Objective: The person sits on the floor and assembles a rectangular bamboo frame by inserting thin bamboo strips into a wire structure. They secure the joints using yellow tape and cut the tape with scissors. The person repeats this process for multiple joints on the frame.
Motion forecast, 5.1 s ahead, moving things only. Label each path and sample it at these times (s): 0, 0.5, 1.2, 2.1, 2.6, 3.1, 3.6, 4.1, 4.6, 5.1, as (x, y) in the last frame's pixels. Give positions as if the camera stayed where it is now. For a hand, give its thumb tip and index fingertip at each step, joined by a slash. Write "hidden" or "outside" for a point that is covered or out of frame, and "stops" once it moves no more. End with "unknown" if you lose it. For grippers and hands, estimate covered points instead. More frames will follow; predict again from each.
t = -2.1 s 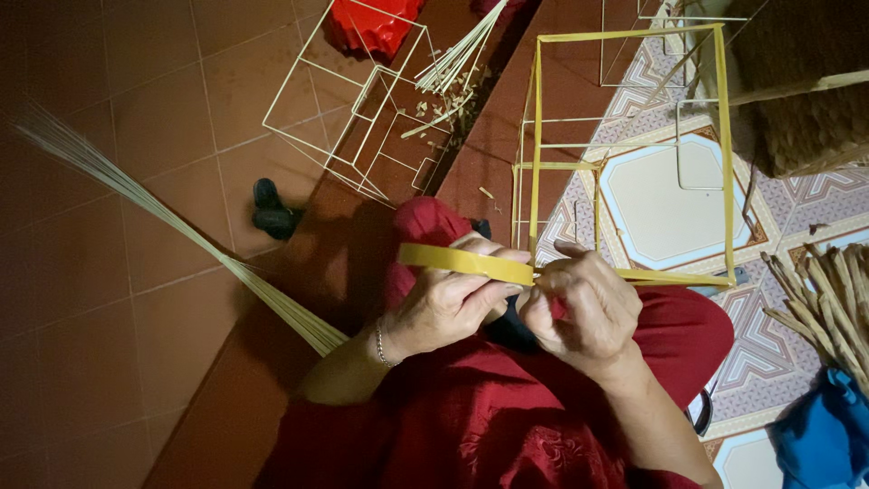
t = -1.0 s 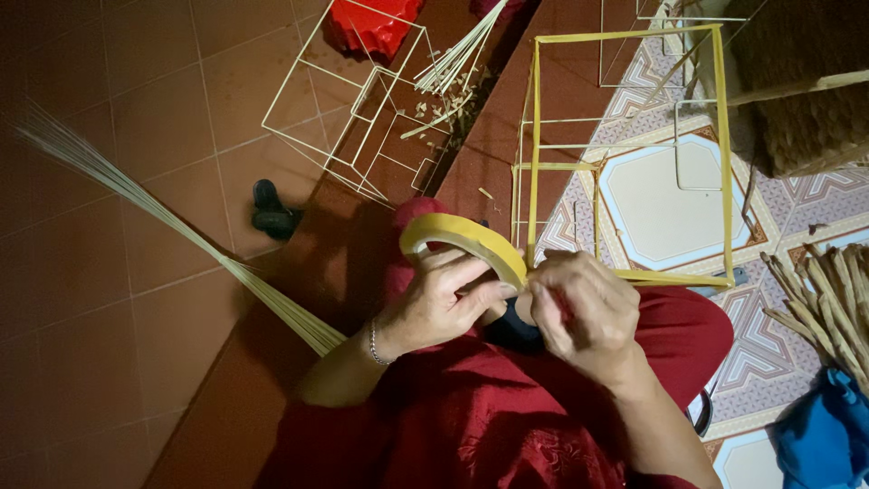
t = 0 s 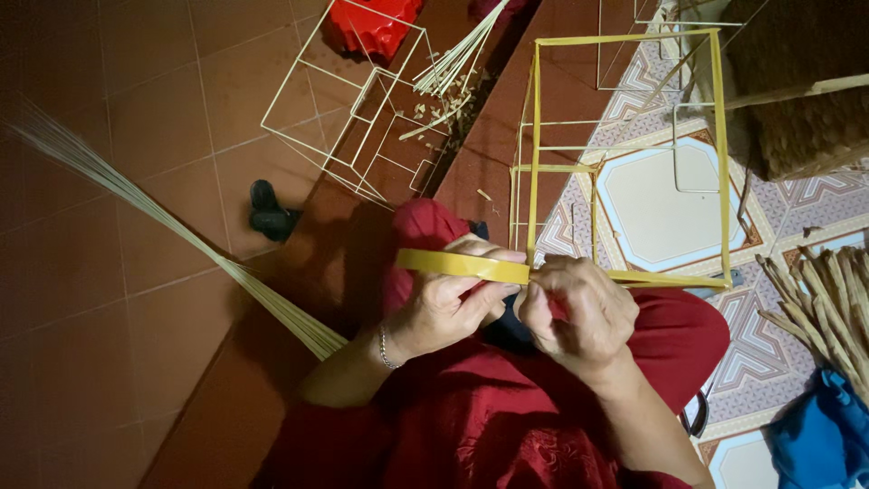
yellow tape roll: (462, 266) (467, 262) (469, 243) (470, 274) (464, 261) (465, 273) (471, 268) (477, 250) (467, 237) (483, 229)
left hand: (512, 282)/(519, 258) (520, 286)/(522, 268) (511, 278)/(521, 250) (521, 292)/(528, 262) (514, 287)/(522, 259) (516, 289)/(524, 262) (526, 287)/(528, 265) (528, 279)/(525, 264) (499, 271)/(514, 239) (493, 264)/(522, 226)
right hand: (534, 274)/(548, 280) (545, 270)/(554, 274) (532, 290)/(545, 266) (536, 277)/(551, 277) (533, 293)/(538, 271) (542, 278)/(551, 275) (550, 267)/(559, 270) (558, 253)/(567, 256) (560, 262)/(544, 252) (530, 273)/(536, 262)

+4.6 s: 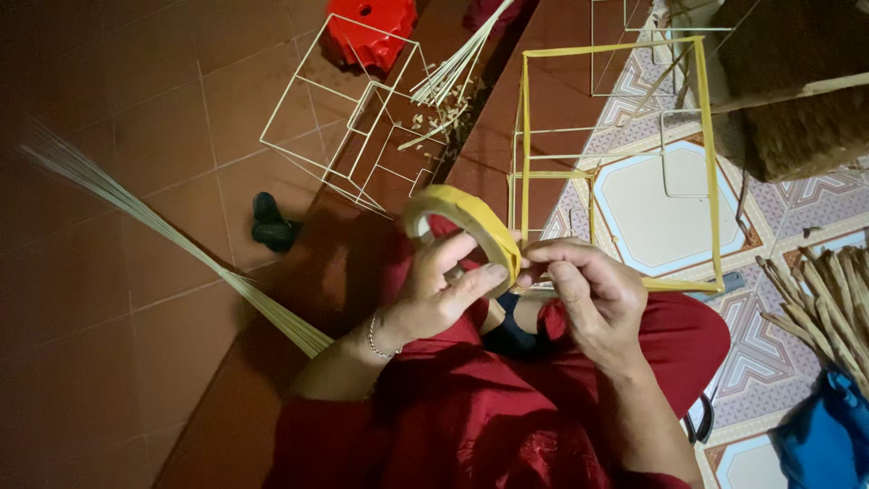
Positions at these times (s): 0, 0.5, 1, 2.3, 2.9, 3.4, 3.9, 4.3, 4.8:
yellow tape roll: (463, 240) (478, 232) (472, 228) (461, 248) (468, 255) (459, 234) (466, 230) (462, 235) (461, 246)
left hand: (495, 273)/(510, 242) (489, 267)/(518, 228) (499, 272)/(518, 228) (507, 278)/(523, 247) (515, 278)/(528, 258) (509, 274)/(516, 230) (503, 283)/(516, 241) (504, 283)/(515, 241) (516, 271)/(521, 241)
right hand: (556, 263)/(540, 254) (526, 275)/(531, 264) (518, 278)/(533, 266) (537, 270)/(542, 259) (548, 259)/(556, 260) (539, 260)/(544, 242) (518, 279)/(533, 251) (527, 274)/(528, 255) (544, 261)/(544, 248)

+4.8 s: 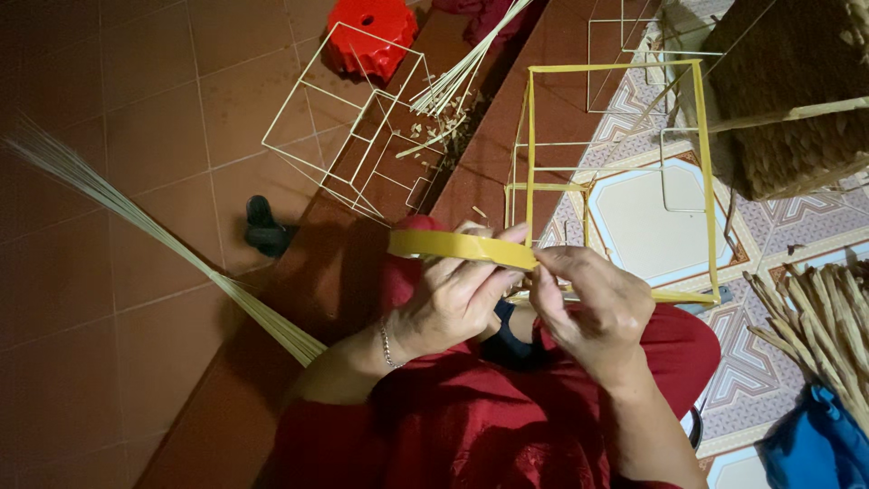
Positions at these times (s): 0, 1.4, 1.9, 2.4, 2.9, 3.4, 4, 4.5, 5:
yellow tape roll: (462, 250) (525, 235) (515, 249) (528, 245) (491, 278) (475, 317) (457, 311) (446, 254) (478, 175)
left hand: (515, 275)/(520, 245) (543, 220)/(551, 214) (537, 195)/(547, 178) (521, 307)/(512, 275) (474, 300)/(481, 284) (504, 338)/(497, 310) (494, 315)/(495, 298) (476, 256)/(485, 256) (539, 168)/(498, 168)
right hand: (541, 265)/(542, 252) (587, 302)/(617, 240) (618, 239)/(605, 234) (611, 212)/(597, 210) (620, 270)/(619, 263) (603, 337)/(602, 326) (582, 315)/(585, 304) (631, 268)/(625, 266) (686, 165)/(687, 175)

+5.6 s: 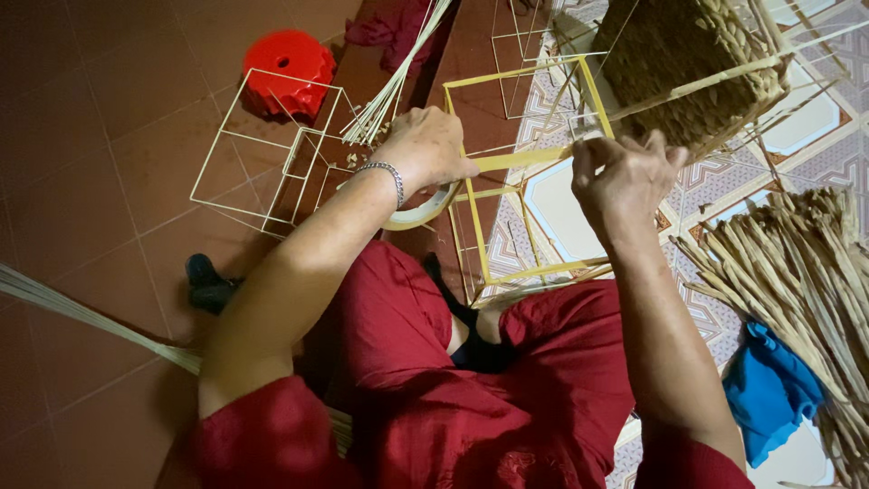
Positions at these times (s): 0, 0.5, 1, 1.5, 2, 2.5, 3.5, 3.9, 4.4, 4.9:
yellow tape roll: (413, 193) (430, 187) (430, 187) (429, 189) (428, 192) (434, 196) (444, 193) (460, 195) (472, 197) (456, 213)
black-handled scissors: (654, 420) (654, 420) (654, 420) (654, 420) (654, 420) (654, 420) (654, 420) (654, 420) (663, 439) (663, 433)
left hand: (471, 169)/(443, 169) (474, 175)/(458, 166) (475, 176)/(468, 181) (468, 173)/(465, 184) (470, 177)/(469, 183) (467, 177)/(453, 191) (487, 153)/(478, 167) (473, 160)/(477, 146) (466, 171)/(453, 149) (469, 186)/(467, 180)
right hand: (582, 145)/(588, 155) (580, 152)/(585, 156) (580, 156)/(590, 150) (583, 157)/(575, 153) (581, 160)/(573, 150) (575, 170)/(560, 161) (561, 156)/(566, 117) (757, 262)/(748, 258) (630, 396)/(651, 390) (627, 403)/(641, 406)

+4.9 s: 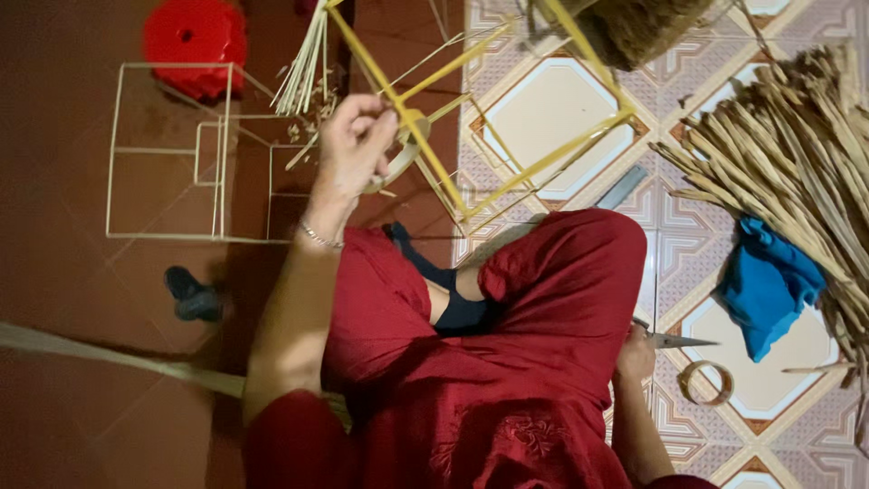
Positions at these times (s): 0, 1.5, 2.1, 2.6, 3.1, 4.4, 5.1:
yellow tape roll: (384, 155) (399, 130) (405, 130) (402, 138) (403, 138) (437, 251) (417, 200)
yellow-taped wire box frame: (475, 88) (486, 59) (478, 60) (472, 66) (476, 66) (489, 76) (449, 97)
black-handled scissors: (654, 340) (298, 281) (125, 279) hidden hidden (665, 312) (565, 385)
left hand: (391, 119)/(390, 112) (403, 97)/(401, 96) (407, 97)/(406, 100) (409, 100)/(408, 101) (410, 101)/(410, 104) (469, 229)/(468, 227) (413, 168)/(412, 166)
right hand: (619, 314)/(634, 314) (575, 210)/(563, 272) (532, 156)/(528, 220) (462, 135)/(451, 185) (443, 160)/(482, 225) (661, 310)/(702, 310) (626, 229)/(631, 219)

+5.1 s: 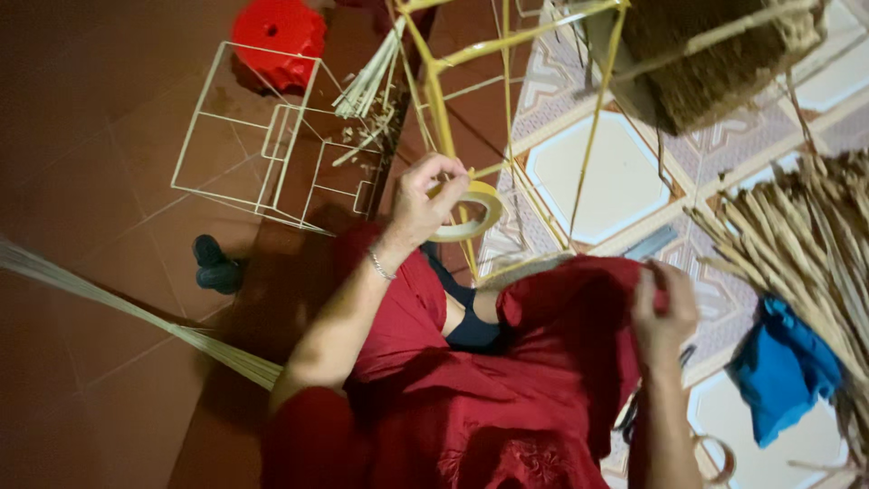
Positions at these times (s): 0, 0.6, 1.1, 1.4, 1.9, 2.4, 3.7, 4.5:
yellow tape roll: (460, 211) (454, 207) (459, 216) (461, 226) (456, 234) (457, 254) (443, 210) (413, 235)
yellow-taped wire box frame: (509, 122) (531, 101) (524, 113) (523, 119) (512, 122) (516, 112) (497, 121) (500, 135)
left hand: (463, 181)/(462, 178) (467, 176)/(466, 172) (470, 182)/(467, 181) (466, 195)/(466, 190) (467, 203)/(464, 202) (473, 229)/(470, 229) (446, 171)/(450, 166) (400, 205)/(408, 197)
right hand: (647, 275)/(652, 267) (570, 209)/(566, 196) (576, 187)/(574, 169) (454, 123)/(452, 90) (444, 111)/(431, 120) (441, 104)/(451, 129) (554, 244)/(550, 244) (574, 218)/(558, 224)

